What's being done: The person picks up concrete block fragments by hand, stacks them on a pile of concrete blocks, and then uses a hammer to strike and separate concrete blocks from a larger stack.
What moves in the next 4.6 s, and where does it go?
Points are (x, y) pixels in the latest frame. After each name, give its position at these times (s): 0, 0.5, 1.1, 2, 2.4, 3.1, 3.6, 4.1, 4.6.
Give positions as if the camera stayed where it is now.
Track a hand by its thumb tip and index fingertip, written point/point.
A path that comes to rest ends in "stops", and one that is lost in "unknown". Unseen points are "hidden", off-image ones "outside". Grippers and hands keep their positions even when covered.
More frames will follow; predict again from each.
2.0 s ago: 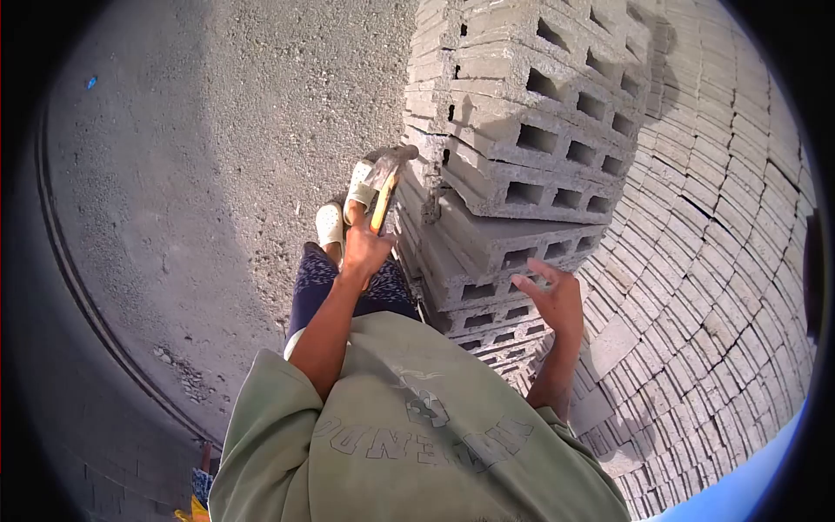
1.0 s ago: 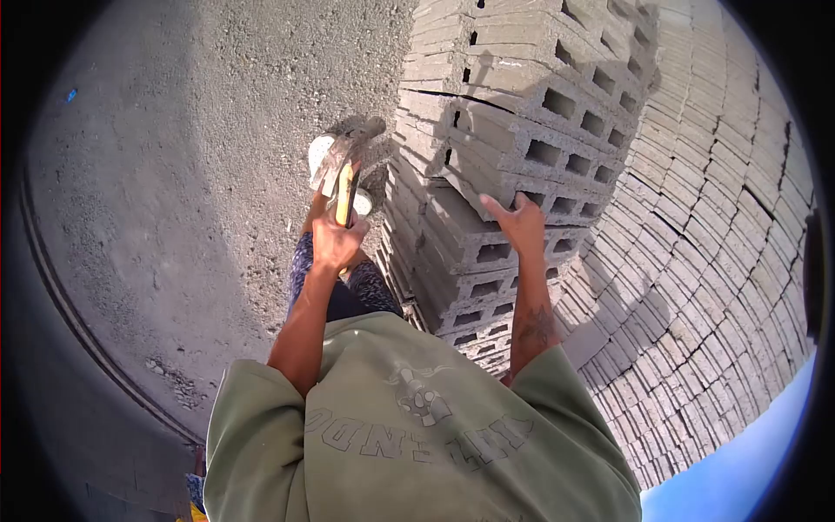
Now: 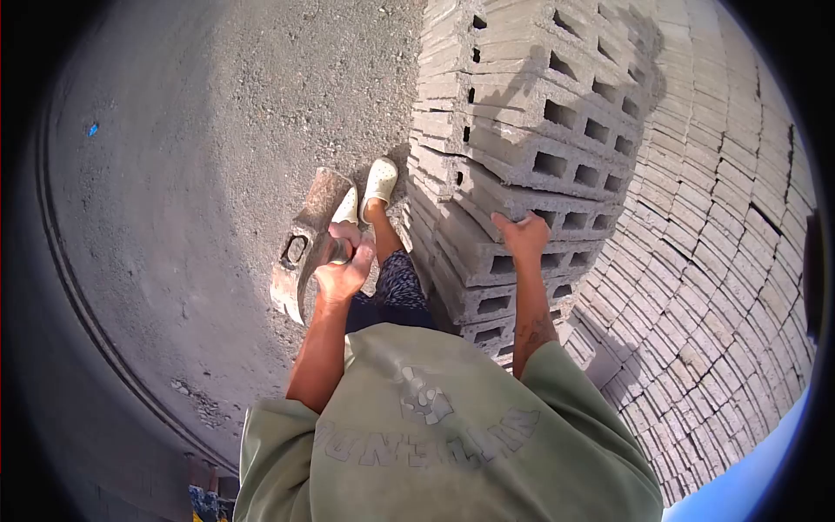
claw hammer with yellow handle: (317, 244) (395, 181) (449, 151) (457, 96) outside outside (468, 28) outside outside
gray hollow concrete block: (552, 163) (552, 163) (544, 162) (534, 141) hidden hidden hidden hidden hidden
gray hollow concrete block: (570, 70) (570, 70) (570, 70) (570, 70) (568, 71) (561, 51) (561, 51) hidden hidden
left hand: (372, 239)/(360, 249) (404, 220)/(398, 222) (438, 182)/(430, 180) (456, 127)/(446, 126) outside outside (457, 49)/(447, 48) outside outside
right hand: (498, 220)/(518, 229) (533, 214)/(551, 223) (540, 180)/(550, 187) (556, 120)/(574, 134) (523, 55)/(551, 73) (539, 12)/(566, 25) (568, 18)/(587, 40) outside outside

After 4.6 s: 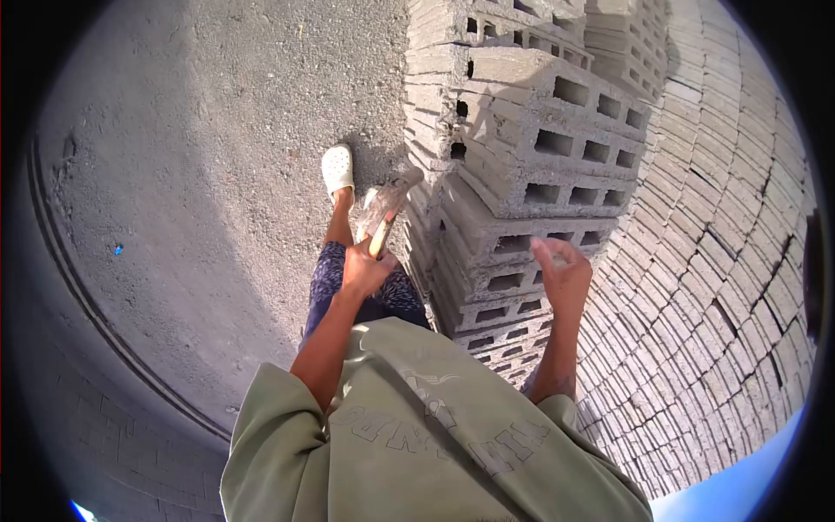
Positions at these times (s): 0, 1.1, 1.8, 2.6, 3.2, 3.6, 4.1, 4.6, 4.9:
claw hammer with yellow handle: (385, 219) (291, 233) (267, 80) (452, 86) (386, 173) (347, 235) (311, 301) (345, 431) (359, 465)
gray hollow concrete block: (573, 90) (573, 90) (582, 86) (582, 72) (689, 146) hidden hidden hidden hidden
left hand: (390, 256)/(383, 254) (347, 183)/(336, 190) (374, 96)/(357, 99) (434, 106)/(427, 106) (213, 75)/(208, 72) (354, 140)/(351, 124) (304, 302)/(309, 285) (342, 432)/(345, 426) (355, 464)/(360, 461)
right hand: (521, 243)/(540, 240) (505, 138)/(533, 152) (526, 80)/(554, 97) (566, 96)/(596, 124) (608, 246)/(615, 240) unknown

